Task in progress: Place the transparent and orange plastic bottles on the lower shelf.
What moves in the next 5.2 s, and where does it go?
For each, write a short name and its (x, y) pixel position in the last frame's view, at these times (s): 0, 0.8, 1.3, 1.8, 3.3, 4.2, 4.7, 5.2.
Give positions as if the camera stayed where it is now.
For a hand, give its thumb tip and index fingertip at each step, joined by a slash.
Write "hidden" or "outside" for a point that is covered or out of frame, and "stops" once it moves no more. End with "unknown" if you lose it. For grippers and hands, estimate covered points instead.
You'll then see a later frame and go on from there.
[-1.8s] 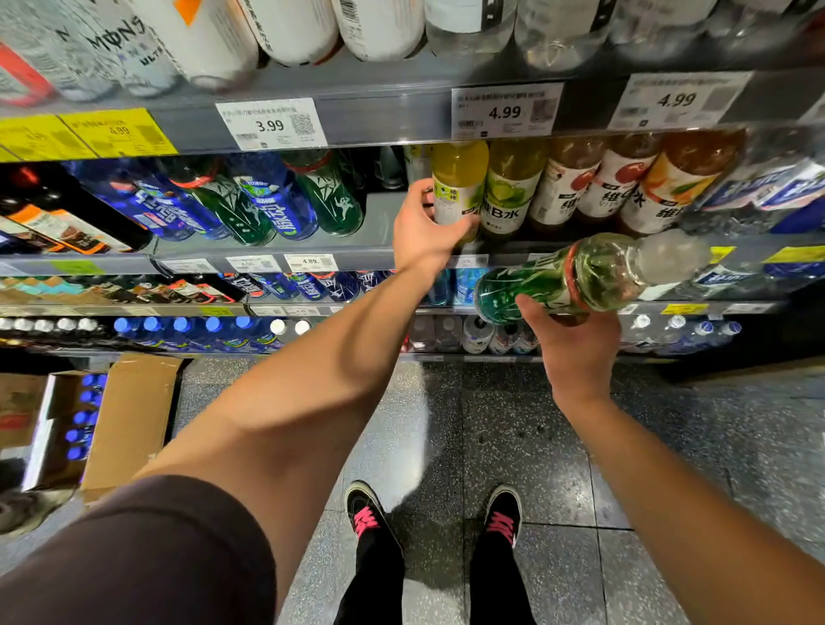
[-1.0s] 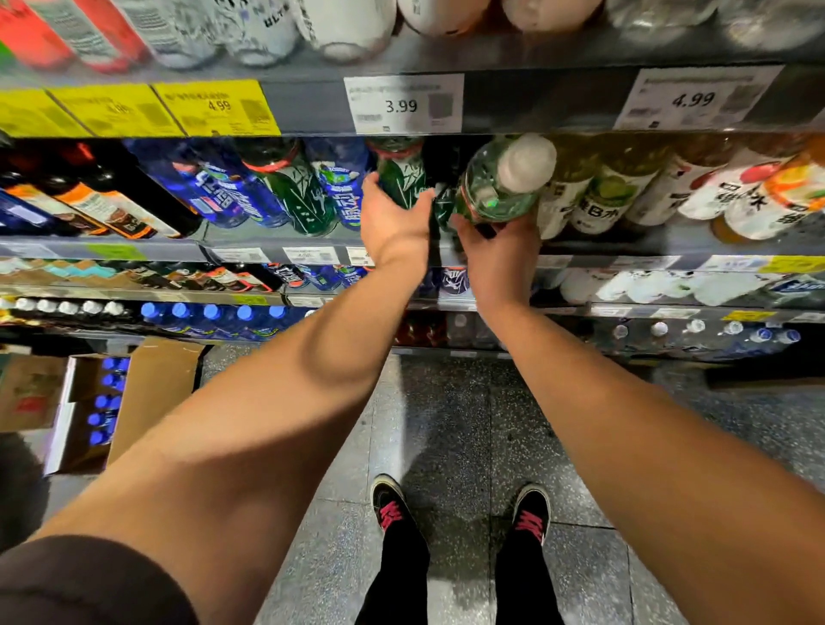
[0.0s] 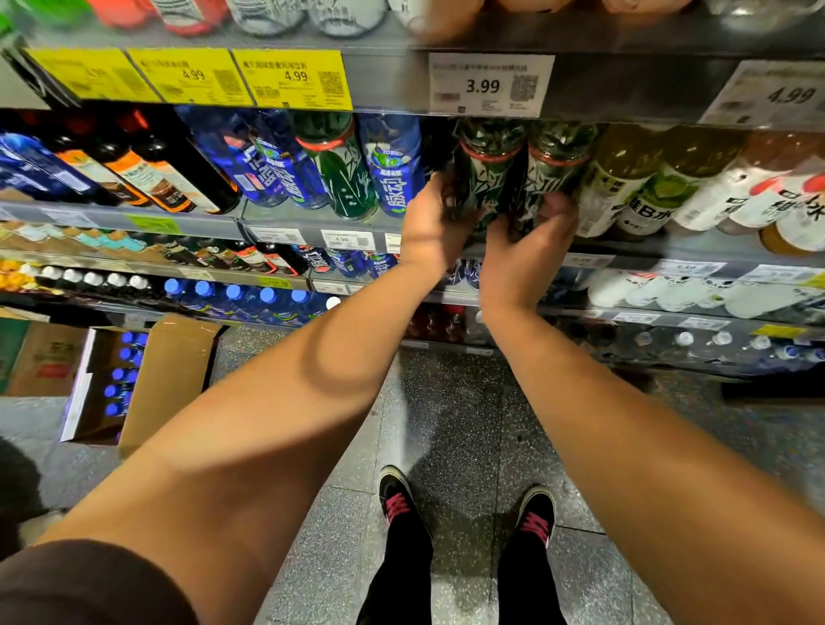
green-label plastic bottle: (338, 165) (335, 157) (351, 150) (425, 160) (421, 178) stops
blue plastic bottle: (393, 162) (397, 153) (442, 192) (527, 217) (363, 159) (367, 163) (367, 164) (345, 180)
blue plastic bottle with peach label: (240, 157) (240, 157) (240, 157) (240, 157) (240, 157) (228, 151) (218, 158) (138, 164)
left hand: (478, 215)/(460, 185) (360, 183)/(320, 164) (371, 182)/(335, 167) (436, 192)/(407, 176) (314, 180)/(284, 167) (273, 173)/(233, 162) (274, 198)/(245, 182) (274, 218)/(248, 195)
right hand: (501, 217)/(545, 198) (370, 176)/(419, 153) (385, 209)/(422, 198) (462, 238)/(508, 221) (328, 186)/(387, 159) (336, 187)/(398, 165) (336, 188)/(397, 167) (345, 214)/(384, 193)

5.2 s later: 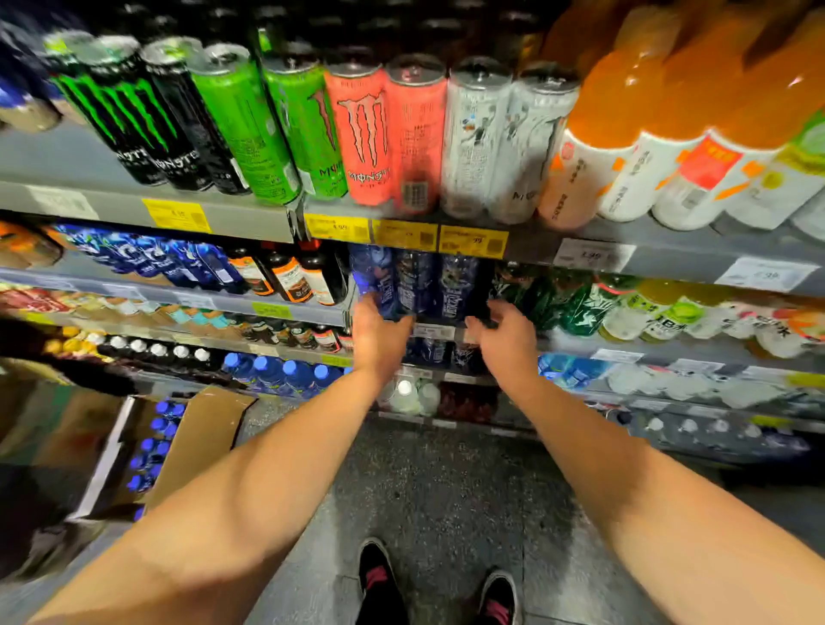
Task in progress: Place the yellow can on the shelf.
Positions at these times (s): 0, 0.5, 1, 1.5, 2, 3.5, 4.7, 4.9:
left hand: (411, 315)/(388, 296) (501, 244)/(500, 213) unknown
right hand: (467, 315)/(489, 300) (565, 230)/(574, 210) unknown

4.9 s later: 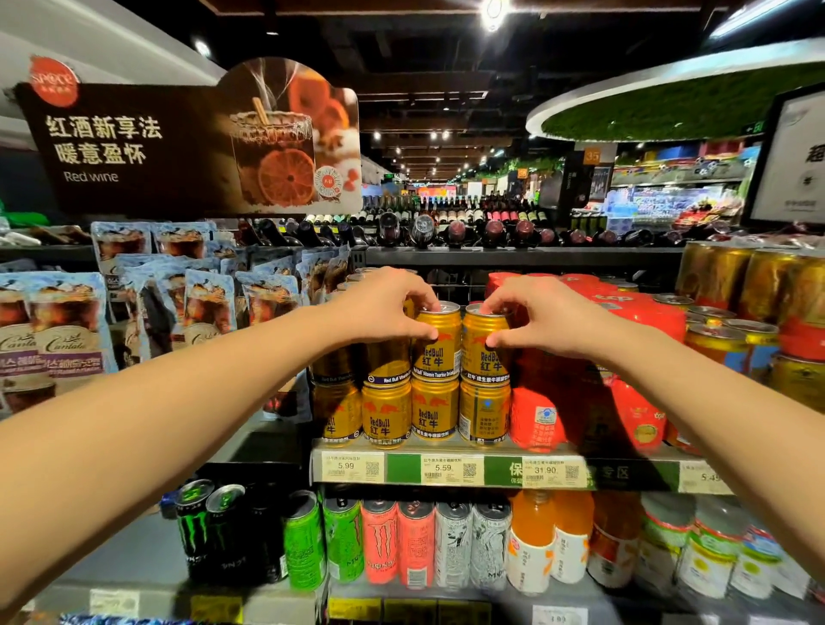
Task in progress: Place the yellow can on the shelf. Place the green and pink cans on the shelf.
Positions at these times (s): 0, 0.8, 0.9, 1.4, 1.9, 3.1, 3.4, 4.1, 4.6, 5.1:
left hand: (440, 335)/(438, 311) (438, 450)/(432, 433) (432, 496)/(426, 478) outside/(348, 616) (303, 582)/(289, 561) (272, 529)/(248, 517) (251, 529)/(242, 512) (210, 550)/(202, 518) (220, 555)/(179, 515) (340, 572)/(331, 559)
right hand: (486, 343)/(480, 313) (515, 459)/(523, 431) (516, 500)/(525, 477) outside/(439, 624) (336, 602)/(351, 579) (289, 535)/(308, 511) (283, 534)/(293, 511) (263, 535)/(274, 502) (284, 543)/(297, 506) (393, 565)/(417, 551)

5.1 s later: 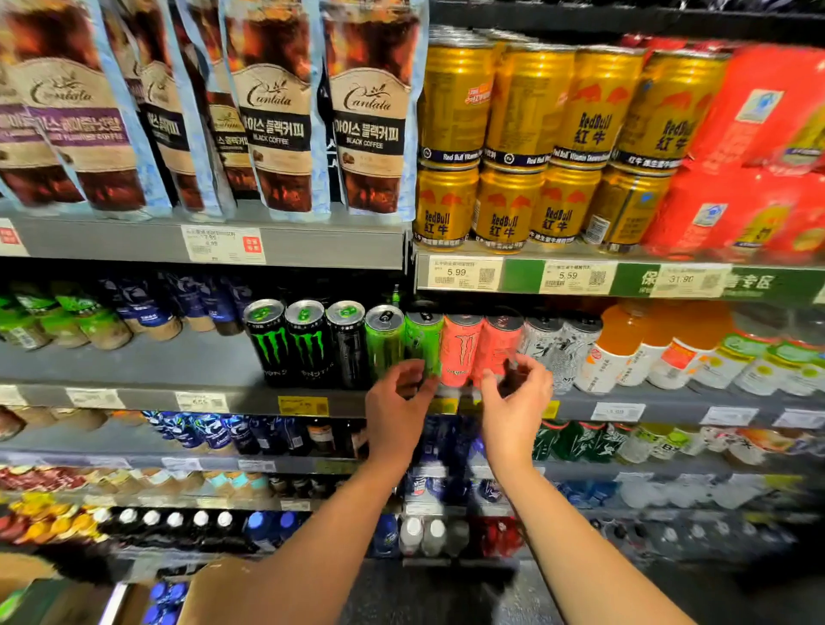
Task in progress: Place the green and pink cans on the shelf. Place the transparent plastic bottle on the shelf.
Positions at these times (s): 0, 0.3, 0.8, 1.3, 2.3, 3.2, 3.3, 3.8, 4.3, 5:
left hand: (436, 376)/(425, 366) (481, 375)/(464, 372) (506, 371)/(485, 370) (533, 378)/(520, 384) (634, 376)/(611, 377) (693, 383)/(676, 385) (727, 389)/(710, 387) (782, 384)/(719, 356) (799, 375)/(718, 353) outside
right hand: (488, 370)/(512, 359) (539, 370)/(572, 363) (575, 360)/(583, 358) (585, 374)/(587, 373) (659, 354)/(674, 345) (752, 388)/(764, 381) (773, 388)/(785, 374) (793, 388)/(793, 364) outside outside

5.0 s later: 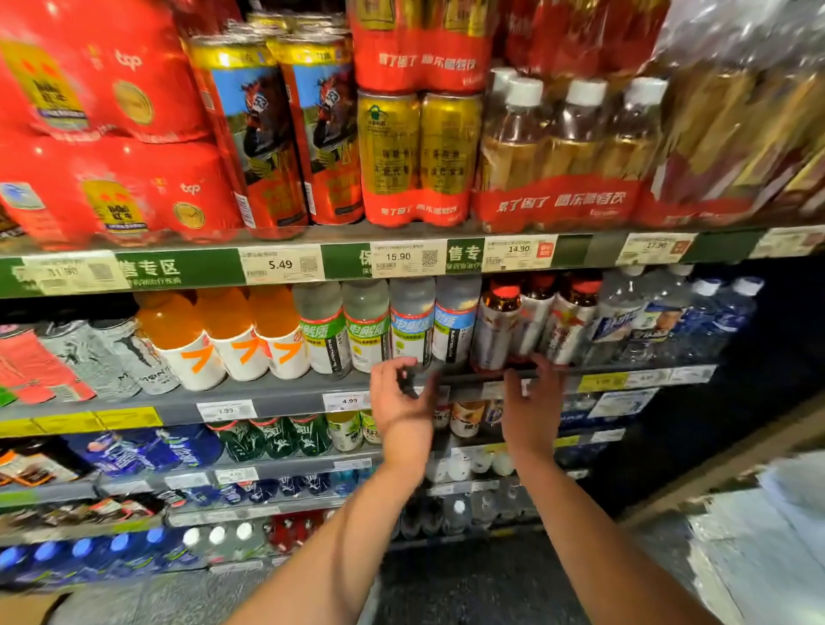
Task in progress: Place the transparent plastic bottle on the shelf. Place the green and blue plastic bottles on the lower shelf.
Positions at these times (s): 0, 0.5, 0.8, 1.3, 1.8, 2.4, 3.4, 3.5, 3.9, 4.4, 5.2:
left hand: (436, 371)/(417, 359) (507, 354)/(482, 341) (505, 351)/(480, 337) (522, 355)/(509, 356) (613, 354)/(581, 332) (614, 348)/(589, 332) (703, 371)/(672, 345) (704, 366)/(670, 337) (690, 347)/(661, 330) (671, 377)/(656, 356) (489, 457)/(477, 447)
right hand: (510, 367)/(528, 353) (551, 363)/(577, 335) (545, 372)/(574, 334) (552, 365)/(569, 335) (654, 353)/(680, 338) (635, 332)/(673, 323) (721, 356)/(751, 346) (718, 352)/(747, 342) (709, 339)/(734, 323) (714, 367)/(737, 344) (546, 448)/(553, 436)

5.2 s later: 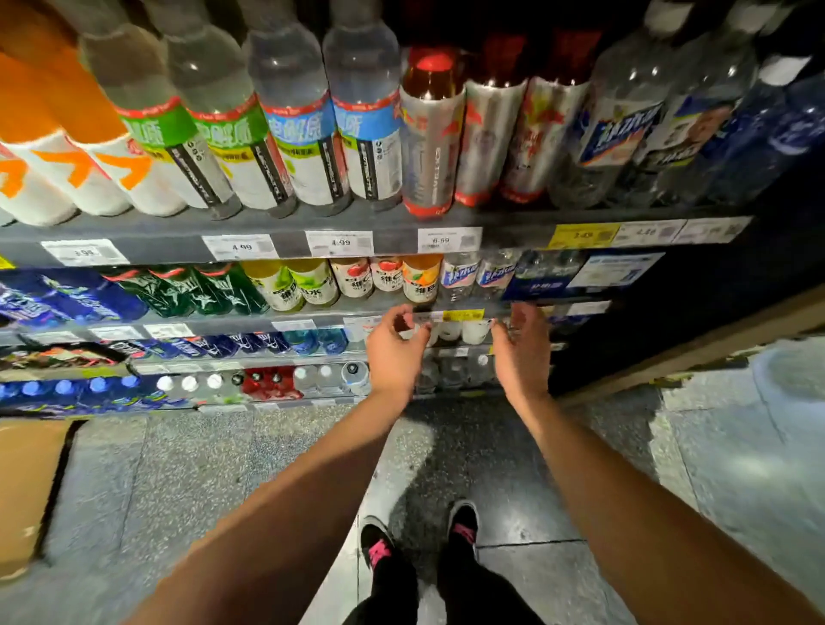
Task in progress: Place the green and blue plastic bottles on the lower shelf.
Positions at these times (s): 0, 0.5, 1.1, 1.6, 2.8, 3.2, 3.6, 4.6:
green-label plastic bottle: (196, 290) (196, 290) (196, 290) (196, 290) (186, 282) stops
left hand: (426, 325)/(415, 313) (427, 300)/(406, 284) (386, 299)/(376, 292) (308, 296)/(272, 300) (205, 291)/(174, 283) (198, 300)/(177, 285) (201, 301)/(176, 290) (166, 303)/(144, 285)
right hand: (496, 318)/(509, 304) (483, 303)/(497, 291) (440, 313)/(448, 302) (340, 315)/(347, 301) (223, 295)/(258, 280) (215, 297)/(260, 282) (209, 291)/(255, 274) (176, 288)/(214, 276)

